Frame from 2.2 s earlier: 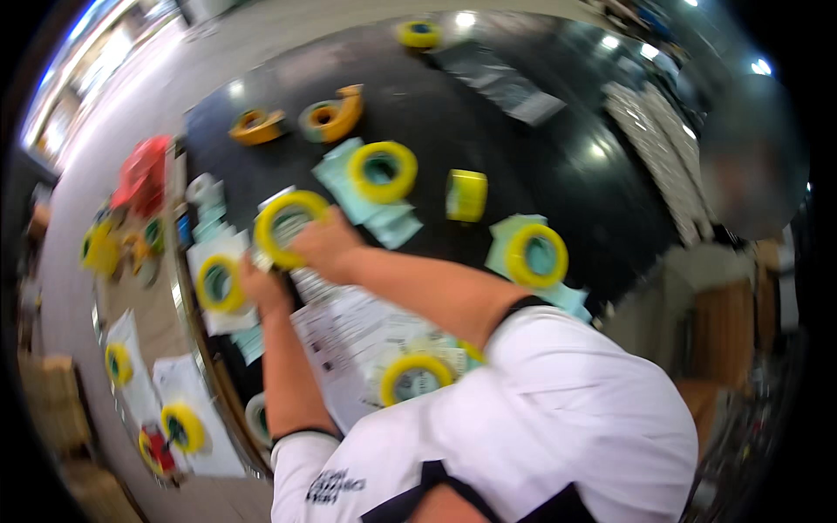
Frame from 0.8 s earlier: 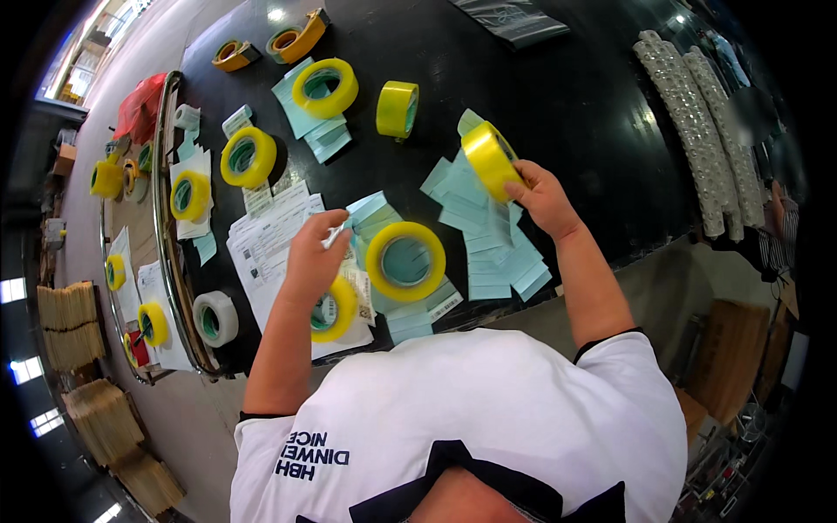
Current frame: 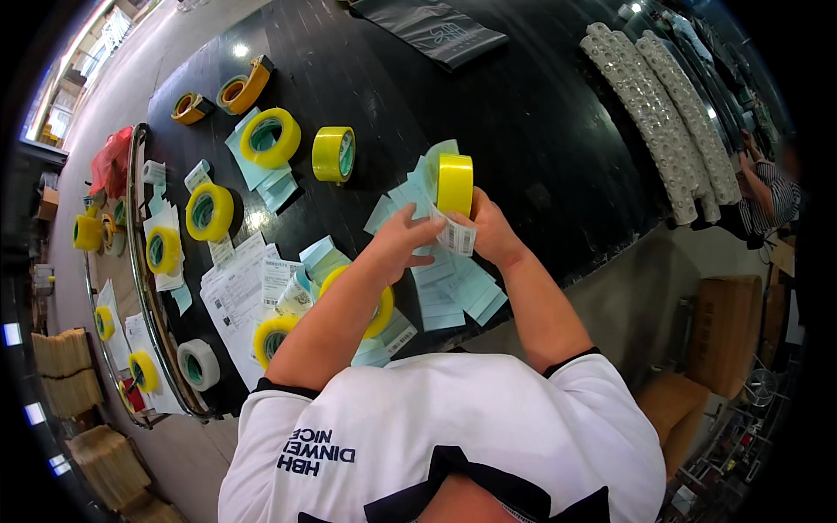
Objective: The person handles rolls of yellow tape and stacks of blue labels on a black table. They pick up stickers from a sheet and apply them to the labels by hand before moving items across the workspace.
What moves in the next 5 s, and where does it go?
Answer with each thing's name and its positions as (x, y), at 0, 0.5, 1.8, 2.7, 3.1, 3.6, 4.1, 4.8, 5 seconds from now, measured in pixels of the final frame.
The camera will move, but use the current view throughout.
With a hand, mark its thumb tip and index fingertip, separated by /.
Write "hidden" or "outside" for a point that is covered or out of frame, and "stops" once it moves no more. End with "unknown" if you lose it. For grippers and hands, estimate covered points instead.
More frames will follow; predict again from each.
yellow tape roll: (455, 184) (466, 190) (535, 181) stops
bunch of blue label strips: (445, 259) (416, 212) (482, 212) (459, 215) (488, 212) (467, 242) (480, 241) (488, 253) (476, 261)
left hand: (441, 213)/(417, 209) (392, 208)/(401, 214) (402, 195)/(393, 181) (427, 183)/(428, 169) (408, 198)/(405, 180) (400, 237)/(400, 197) (412, 201)/(410, 198) (400, 242)/(393, 201) (397, 232)/(392, 202)
right hand: (445, 211)/(444, 197) (469, 214)/(462, 195) (493, 201)/(485, 185) (465, 204)/(459, 195) (495, 205)/(486, 190) (474, 225)/(459, 219) (483, 226)/(478, 198) (494, 246)/(486, 226) (478, 266)/(470, 252)

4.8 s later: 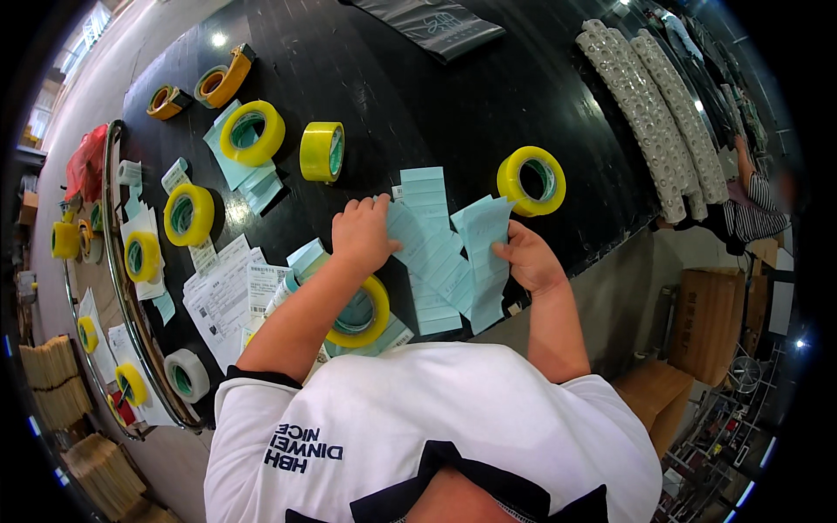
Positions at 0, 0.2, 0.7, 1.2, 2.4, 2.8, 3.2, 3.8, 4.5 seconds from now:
yellow tape roll: (188, 214) (188, 214) (188, 214) (188, 214) (188, 214) (188, 214) (188, 214) (188, 214) (149, 212)
bunch of blue label strips: (485, 256) (473, 265) (460, 231) (481, 246) (514, 261) (514, 266) (494, 261) (402, 216) (199, 197)
blue label strip: (429, 251) (429, 251) (429, 251) (429, 251) (429, 251) (427, 254) (419, 248) (401, 223) (401, 223)
left hand: (392, 243)/(383, 200) (388, 233)/(383, 200) (395, 205)/(390, 187) (384, 250)/(384, 203) (410, 183)/(409, 150) (400, 195)/(405, 171) (391, 201)/(382, 181) (212, 264)/(206, 246) (151, 230)/(154, 218)
right hand: (491, 248)/(482, 227) (474, 268)/(465, 254) (470, 237)/(467, 212) (488, 239)/(483, 219) (523, 244)/(519, 224) (528, 247)/(520, 228) (503, 246)/(494, 222) (406, 188)/(390, 168) (198, 175)/(197, 174)

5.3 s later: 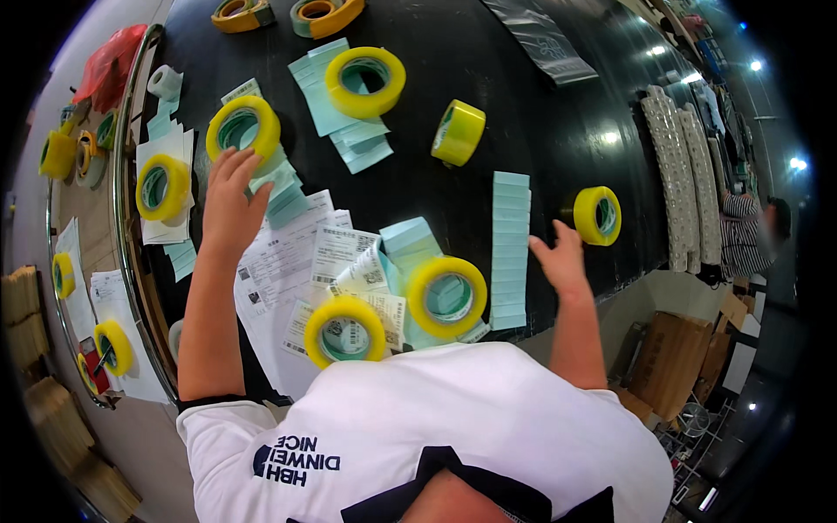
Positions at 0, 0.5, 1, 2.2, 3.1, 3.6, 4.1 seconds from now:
yellow tape roll: (345, 332) (354, 342) (336, 322) (250, 406) (283, 385) stops
blue label strip: (510, 250) (501, 247) (506, 247) (290, 354) (278, 352) stops
single white shipping label: (303, 324) (303, 324) (303, 324) (303, 324) (303, 324) (303, 324) (320, 337)
left hand: (263, 188)/(256, 158) (357, 311)/(353, 284) (324, 333)/(289, 311) (241, 418)/(233, 402) (262, 370)/(240, 354) (299, 334)/(276, 310) (312, 323)/(287, 286)
right hand: (533, 240)/(556, 219) (500, 246)/(529, 220) (500, 243)/(540, 206) (292, 338)/(275, 309) (372, 317)/(358, 295) (402, 310)/(395, 289) (399, 308)/(402, 269)

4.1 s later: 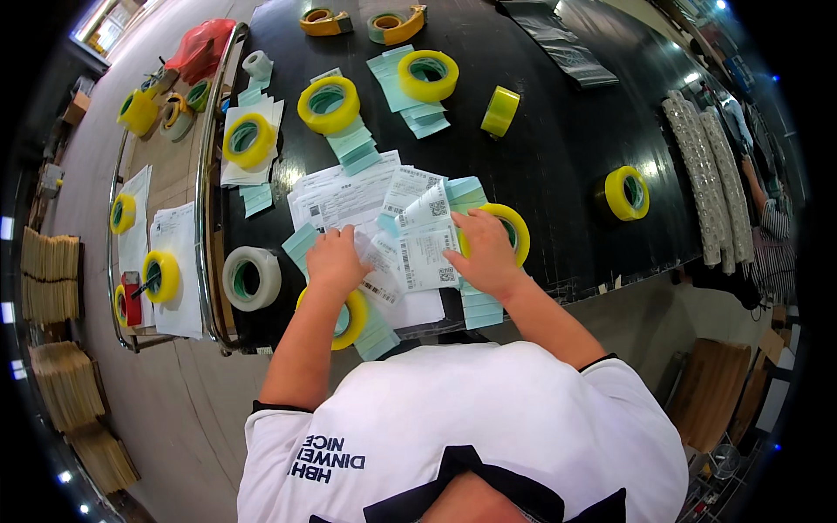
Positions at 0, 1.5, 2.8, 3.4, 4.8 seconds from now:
folded white shipping labels: (421, 230) (442, 212) (454, 199) (452, 239) (413, 222)
single white shipping label: (375, 272) (391, 264) stops
left hand: (367, 271)/(350, 234) (399, 236)/(384, 195) (413, 207)/(422, 196) (410, 224)/(391, 204) (384, 215)/(391, 214)
right hand: (451, 254)/(456, 217) (469, 204)/(447, 188) (449, 178)/(445, 181) (476, 235)/(464, 210) (438, 198)/(430, 192)

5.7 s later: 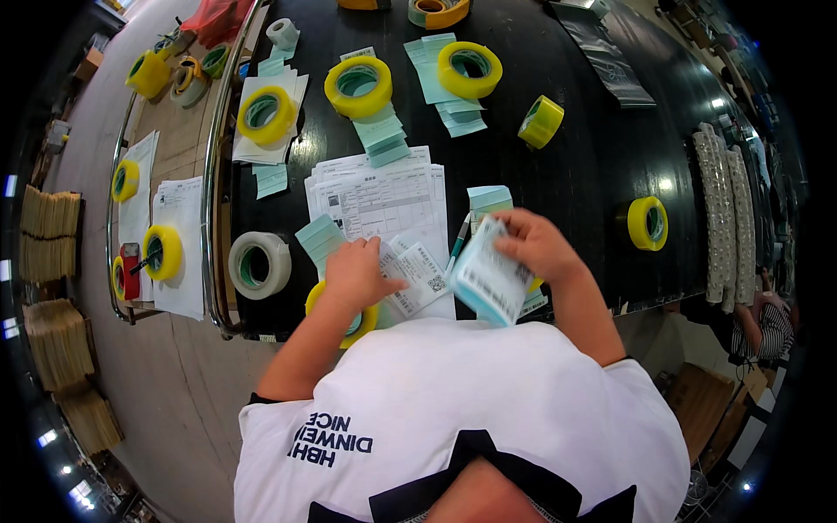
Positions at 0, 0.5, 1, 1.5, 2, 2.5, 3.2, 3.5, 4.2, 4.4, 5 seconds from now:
yellow tape roll: (357, 86) (357, 86) (357, 86) (357, 86) (319, 48) (362, 82) stops
yellow tape roll: (526, 272) (526, 272) (526, 272) (526, 272) (526, 272) (526, 272) (561, 245) (587, 244) stops
folded white shipping labels: (492, 272) (484, 270) (412, 266) (426, 189) (380, 97) (377, 112) stops
single white shipping label: (416, 278) (412, 273) (388, 281) (405, 263) stops
blue barcode label strip: (490, 205) (490, 205) (490, 205) (490, 205) (490, 205) (490, 205) (490, 205) (490, 205) (490, 205) (490, 205) (507, 316)
left hand: (396, 285)/(374, 241) (397, 285)/(375, 234) (378, 267)/(367, 245) (363, 164)/(363, 152) (318, 64)/(324, 64) (358, 118)/(360, 95) (469, 254)/(486, 212) (469, 254)/(489, 208) (468, 251)/(488, 201) (468, 245)/(488, 201) (405, 295)/(413, 282)
right hand: (496, 244)/(486, 221) (488, 264)/(484, 247) (412, 265)/(415, 247) (430, 178)/(429, 146) (390, 95)/(389, 88) (425, 114)/(434, 92) (574, 239)/(581, 230) (603, 238)/(612, 238) (506, 307)/(517, 287) (495, 313)/(517, 278) (524, 318)/(524, 289)

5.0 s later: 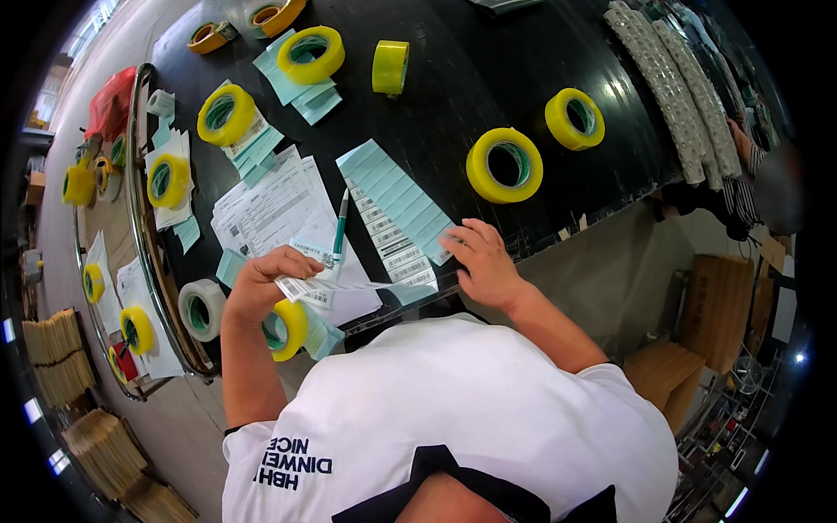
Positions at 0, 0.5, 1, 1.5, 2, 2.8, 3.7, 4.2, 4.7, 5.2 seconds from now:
blue barcode label strip: (343, 288) (346, 301) (350, 315) (373, 317) (382, 313) (381, 315) (374, 230) (378, 216) stops
blue barcode label strip: (399, 200) (399, 200) (371, 211) (347, 206) (355, 210) (363, 211) (375, 193) stops
left hand: (304, 293)/(303, 279) (323, 313)/(324, 303) (329, 328)/(332, 315) (363, 330)/(371, 319) (371, 332)/(386, 321) (373, 325)/(381, 315) (325, 199)/(321, 182) (353, 233)/(346, 207) (403, 297)/(404, 265) (403, 281)/(405, 268)
right hand: (461, 271)/(445, 241) (461, 259)/(450, 247) (446, 254)/(446, 242) (440, 233)/(437, 220) (436, 254)/(429, 238) (438, 263)/(432, 251) (412, 272)/(428, 270) (420, 256)/(427, 253) (422, 253)/(431, 229) (440, 280)/(429, 245)

